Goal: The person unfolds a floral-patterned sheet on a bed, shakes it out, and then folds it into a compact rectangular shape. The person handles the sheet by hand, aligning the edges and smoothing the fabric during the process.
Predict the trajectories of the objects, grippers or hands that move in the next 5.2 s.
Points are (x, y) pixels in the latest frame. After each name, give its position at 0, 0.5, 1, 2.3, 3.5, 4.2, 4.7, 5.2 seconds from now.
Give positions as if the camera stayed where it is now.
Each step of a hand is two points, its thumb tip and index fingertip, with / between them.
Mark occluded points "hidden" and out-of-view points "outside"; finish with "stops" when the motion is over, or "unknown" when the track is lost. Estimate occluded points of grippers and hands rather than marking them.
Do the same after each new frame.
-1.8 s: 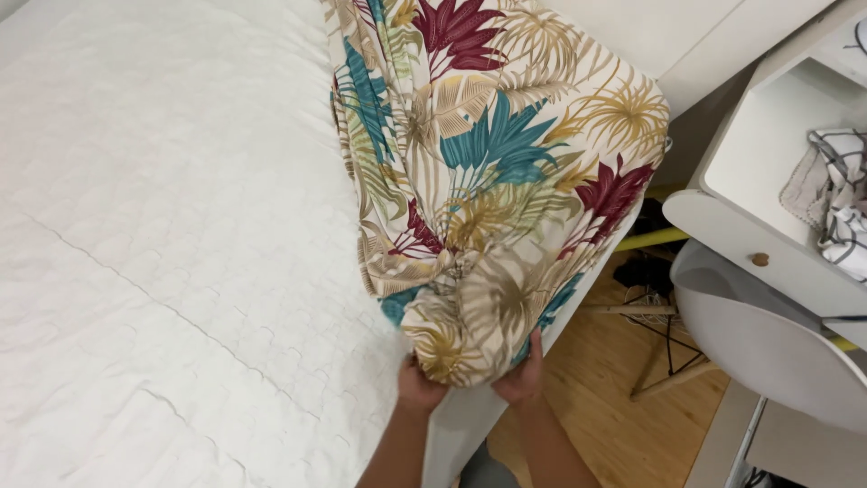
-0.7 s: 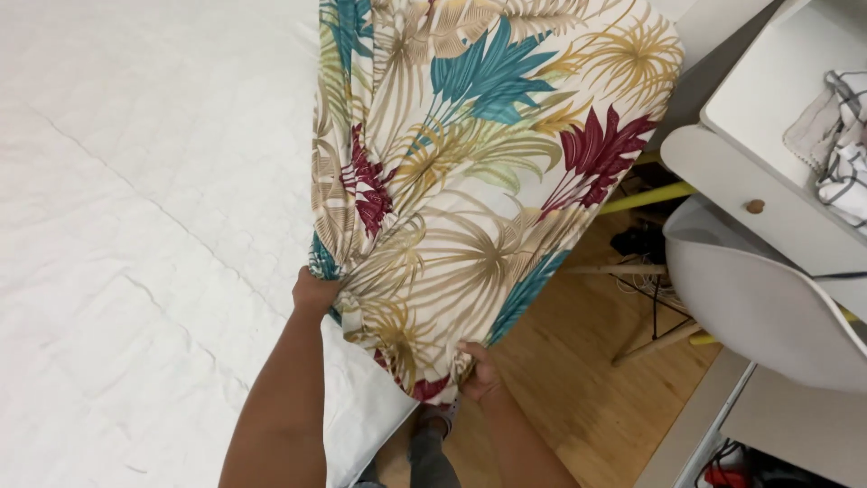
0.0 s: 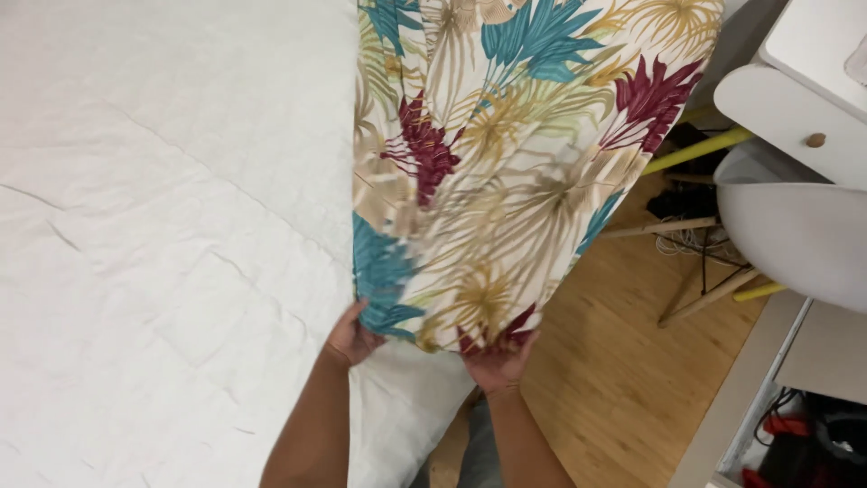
floral-patterned sheet: (501, 160) (499, 149) (490, 159) (488, 139) (484, 76) (475, 61) (462, 65) (459, 66)
left hand: (366, 300)/(383, 298) (374, 267)/(385, 264) (335, 239)/(350, 230) (337, 249)/(343, 232) (343, 184)/(351, 166) (410, 165)/(414, 148) (434, 166)/(446, 156) (416, 158)/(423, 159)
right hand: (535, 331)/(494, 311) (540, 288)/(533, 268) (563, 315)/(550, 295) (492, 238)/(500, 229) (453, 183)/(455, 178) (462, 217)/(463, 222) (437, 255)/(444, 267) (437, 257)/(450, 271)

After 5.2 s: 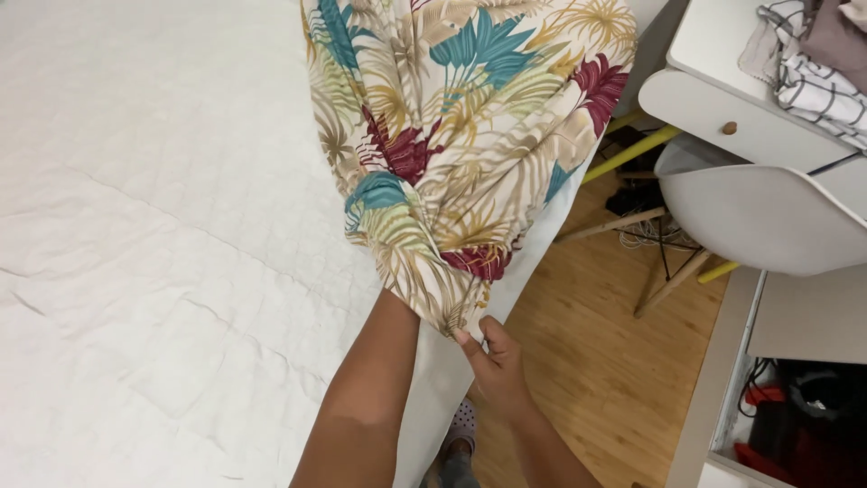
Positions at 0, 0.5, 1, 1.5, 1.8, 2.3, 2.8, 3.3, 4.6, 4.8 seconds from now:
floral-patterned sheet: (454, 142) (464, 141) (465, 150) (473, 148) (471, 151) (453, 159) (446, 170) (445, 176) (451, 167) (458, 163)
left hand: (420, 234)/(430, 235) (393, 233)/(397, 243) (375, 228)/(396, 221) (356, 228)/(384, 211) (319, 244)/(348, 217) (358, 280)/(385, 257) (375, 285)/(402, 271) (378, 259)/(411, 248) (404, 287)/(433, 282) (406, 293)/(434, 288)
right hand: (461, 335)/(477, 348) (479, 267)/(453, 260) (528, 251)/(501, 237) (559, 277)/(545, 257) (557, 270)/(540, 253) (503, 303)/(478, 294) (500, 288)/(502, 277) (524, 292)/(507, 270) (493, 274)/(501, 277) (484, 271)/(475, 264)

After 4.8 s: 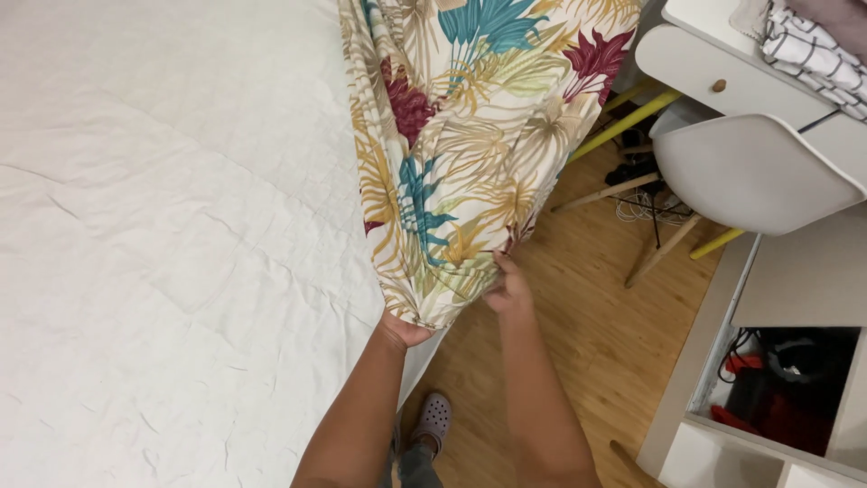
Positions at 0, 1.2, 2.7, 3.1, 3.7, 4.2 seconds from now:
floral-patterned sheet: (471, 136) (475, 181) (426, 266) (392, 248) (363, 344) (380, 285)
left hand: (411, 270)/(440, 267) (371, 304)/(383, 300) (409, 316)/(417, 310) (392, 303)/(386, 270) (407, 429)/(377, 341) (269, 239)/(306, 222)
right hand: (492, 251)/(482, 242) (501, 347)/(485, 331) outside (475, 450)/(457, 438) (326, 226)/(312, 203) (463, 284)/(439, 259)

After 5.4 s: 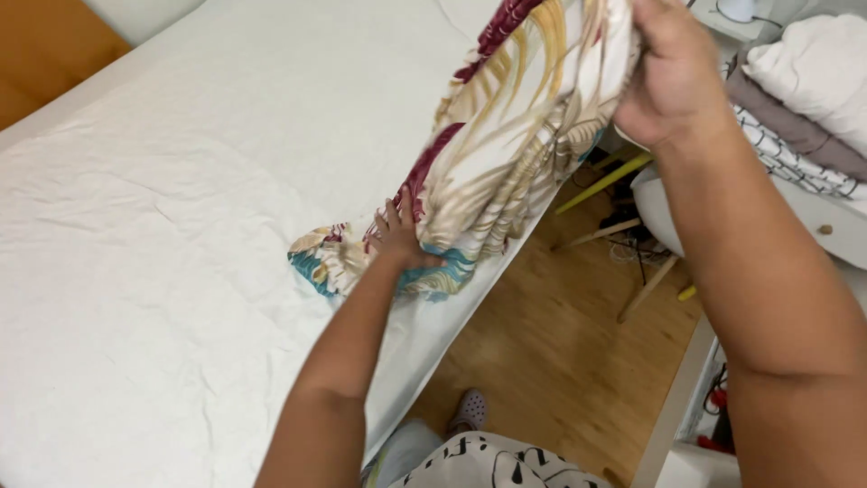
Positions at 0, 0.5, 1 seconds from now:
floral-patterned sheet: (488, 169) (563, 205) (551, 195)
left hand: (443, 267)/(405, 192) (447, 164)/(451, 157) (541, 119)/(562, 114)
right hand: outside/(600, 1) (759, 135)/(741, 141) (517, 242)/(534, 203)

